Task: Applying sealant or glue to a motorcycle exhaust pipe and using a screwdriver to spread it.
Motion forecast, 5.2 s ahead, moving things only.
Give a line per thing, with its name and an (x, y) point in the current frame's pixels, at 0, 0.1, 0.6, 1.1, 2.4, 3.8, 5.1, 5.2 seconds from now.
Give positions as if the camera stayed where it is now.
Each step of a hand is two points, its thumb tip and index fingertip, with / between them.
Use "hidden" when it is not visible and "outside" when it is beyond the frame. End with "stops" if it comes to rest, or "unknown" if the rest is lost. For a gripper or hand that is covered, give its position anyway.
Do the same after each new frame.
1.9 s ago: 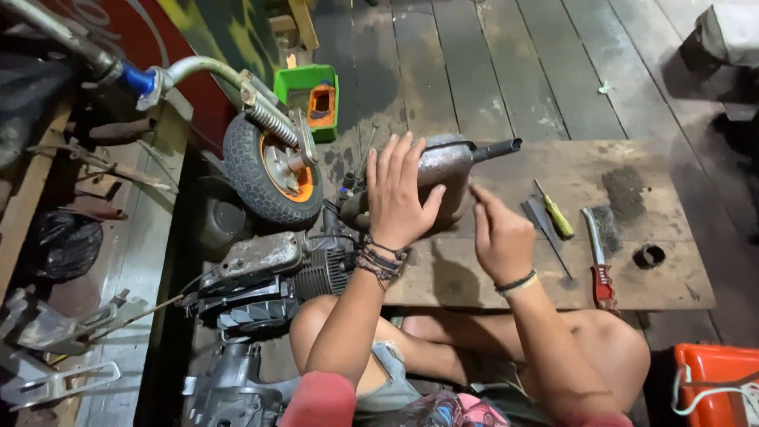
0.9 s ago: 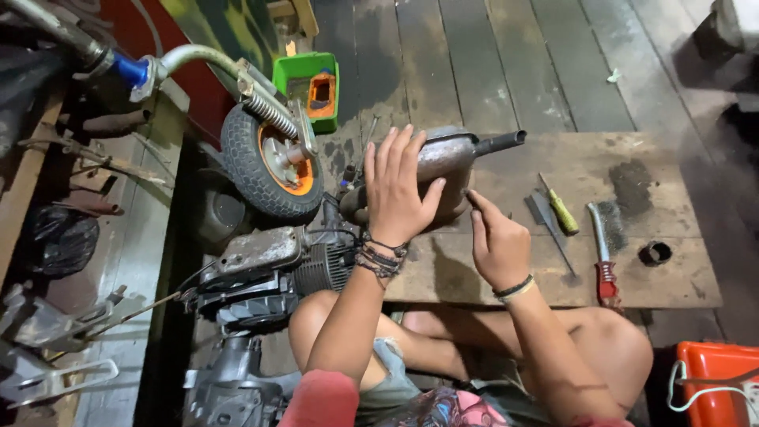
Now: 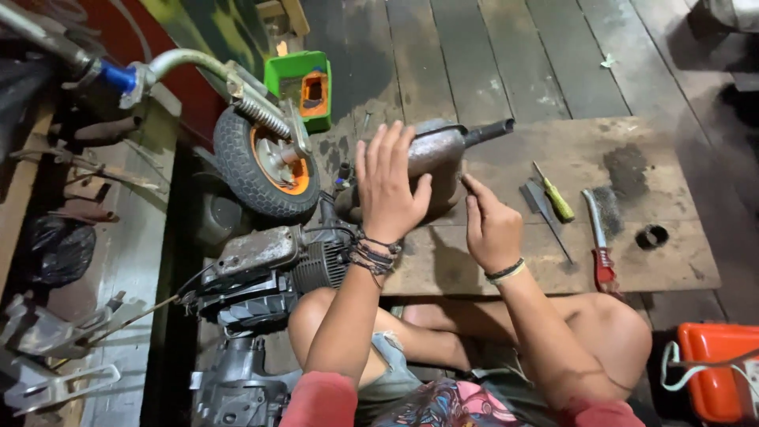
small dark piece of sandpaper: (463, 177) (478, 175) (464, 143) (456, 146) (451, 138) (474, 141) (470, 138) (454, 143)
right hand: (474, 198)/(465, 174) (483, 195)/(476, 168) (470, 166)/(465, 137) (465, 161)/(457, 134) (457, 162)/(454, 136) (480, 161)/(477, 132) (474, 161)/(473, 132) (457, 170)/(457, 142)

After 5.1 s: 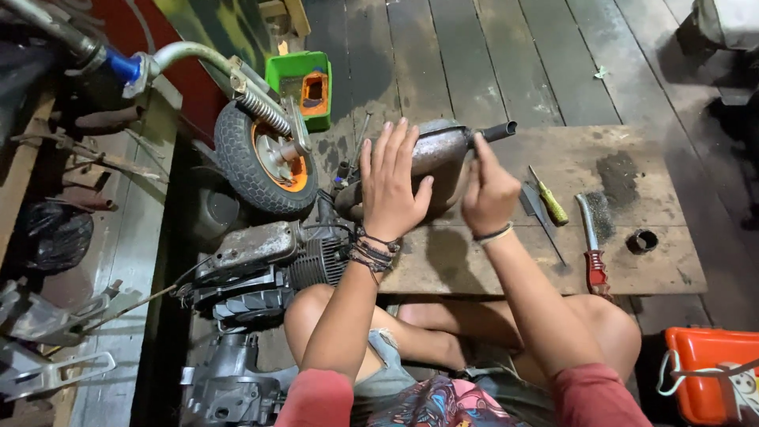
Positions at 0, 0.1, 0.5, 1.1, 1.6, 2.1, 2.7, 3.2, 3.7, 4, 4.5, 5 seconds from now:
small dark piece of sandpaper: (474, 140) (458, 144) (474, 140) (460, 145) (455, 147) (447, 164) (458, 158) (464, 154) (456, 166) (441, 167) (431, 164) (435, 170)
left hand: (430, 179)/(417, 129) (430, 178)/(418, 128) (432, 177)/(418, 129) (431, 177)/(419, 129) (433, 178)/(421, 129) (434, 179)/(421, 128) (429, 180)/(419, 128) (427, 181)/(418, 129) (424, 183)/(405, 124) (424, 181)/(401, 127) (421, 183)/(403, 130) (421, 184)/(404, 133)
right hand: (478, 162)/(478, 134) (461, 171)/(461, 144) (476, 161)/(476, 133) (462, 170)/(461, 143) (461, 174)/(459, 147) (454, 188)/(448, 161) (464, 181)/(457, 152) (469, 176)/(462, 148) (462, 189)/(455, 165) (449, 191)/(443, 164) (440, 188)/(433, 164) (442, 193)/(437, 168)

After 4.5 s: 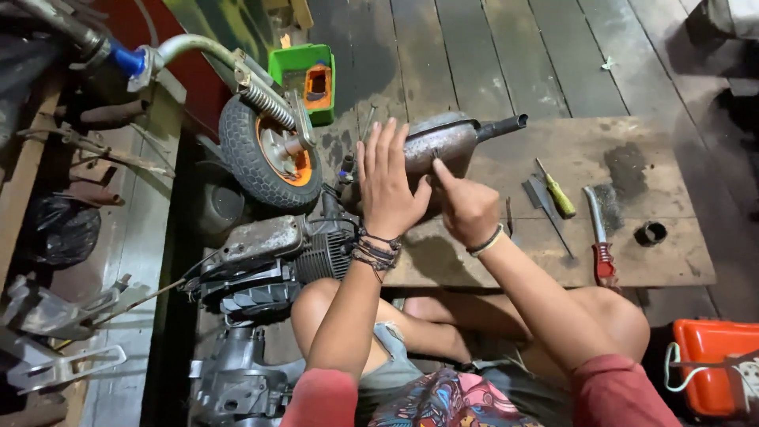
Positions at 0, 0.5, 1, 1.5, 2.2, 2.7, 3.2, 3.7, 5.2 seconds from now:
small dark piece of sandpaper: (435, 159) (439, 165) (442, 159) (444, 149) (455, 142) (451, 143) (450, 140) (449, 135) (426, 148)
right hand: (444, 183)/(437, 159) (446, 189)/(441, 163) (446, 180)/(441, 154) (448, 173)/(446, 144) (465, 162)/(457, 133) (462, 162)/(453, 134) (459, 162)/(452, 132) (459, 157)/(451, 130) (437, 169)/(428, 148)

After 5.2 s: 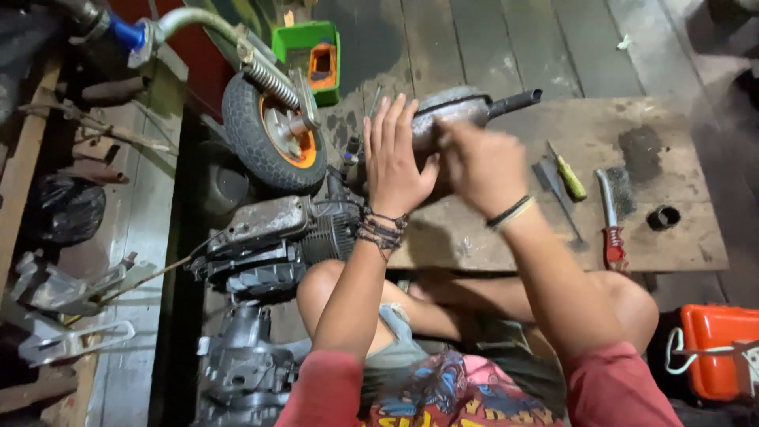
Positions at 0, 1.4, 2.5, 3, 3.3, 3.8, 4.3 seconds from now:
small dark piece of sandpaper: (438, 126) (483, 131) (453, 137) (462, 117) (449, 123) (492, 109) (497, 117)
left hand: (435, 158)/(415, 101) (438, 157)/(421, 102) (437, 158)/(420, 102) (436, 156)/(420, 103) (433, 158)/(417, 101) (438, 155)/(423, 100) (461, 155)/(455, 90)
right hand: (449, 148)/(440, 126) (483, 157)/(481, 126) (457, 161)/(454, 133) (466, 142)/(462, 111) (449, 146)/(446, 120) (495, 136)/(491, 104) (510, 139)/(498, 116)

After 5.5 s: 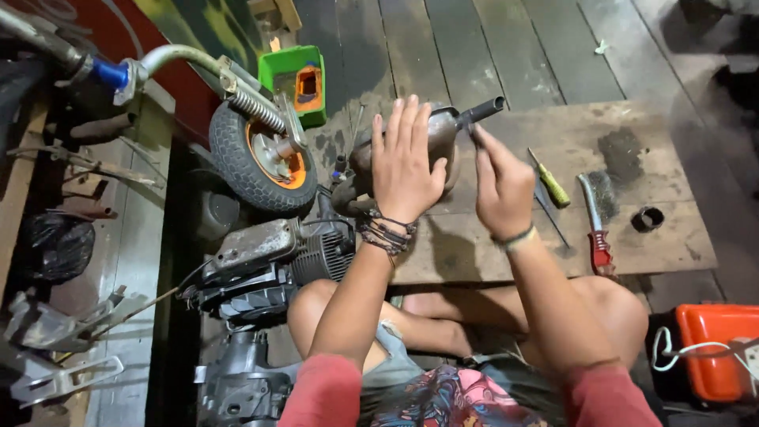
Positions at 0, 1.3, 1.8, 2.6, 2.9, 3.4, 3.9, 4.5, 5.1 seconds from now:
small dark piece of sandpaper: (473, 132) (465, 124) (458, 130) (459, 130) (478, 147) (461, 127) (478, 117) (479, 123) (469, 120)
right hand: (481, 149)/(474, 122) (476, 146)/(468, 120) (466, 152)/(457, 129) (467, 154)/(459, 128) (486, 162)/(476, 136) (471, 150)/(464, 123) (488, 137)/(475, 108) (485, 153)/(476, 124) (480, 147)/(473, 116)

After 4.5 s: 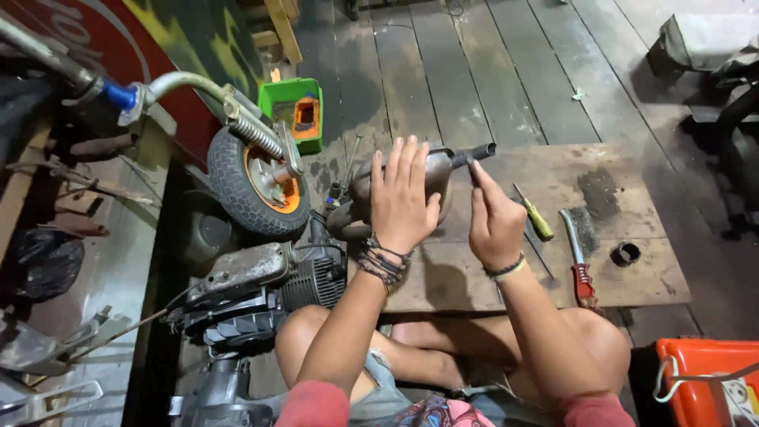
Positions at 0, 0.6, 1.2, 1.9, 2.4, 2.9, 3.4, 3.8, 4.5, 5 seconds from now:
small dark piece of sandpaper: (471, 164) (462, 160) (455, 170) (453, 202) (456, 167) (454, 164) (462, 161) (467, 196) (469, 167) (480, 185)
right hand: (477, 191)/(468, 164) (472, 185)/(466, 156) (459, 194)/(455, 168) (461, 217)/(456, 193) (462, 186)/(457, 157) (459, 183)/(455, 155) (469, 182)/(466, 154) (473, 215)/(470, 191) (476, 186)/(472, 156) (487, 204)/(482, 176)

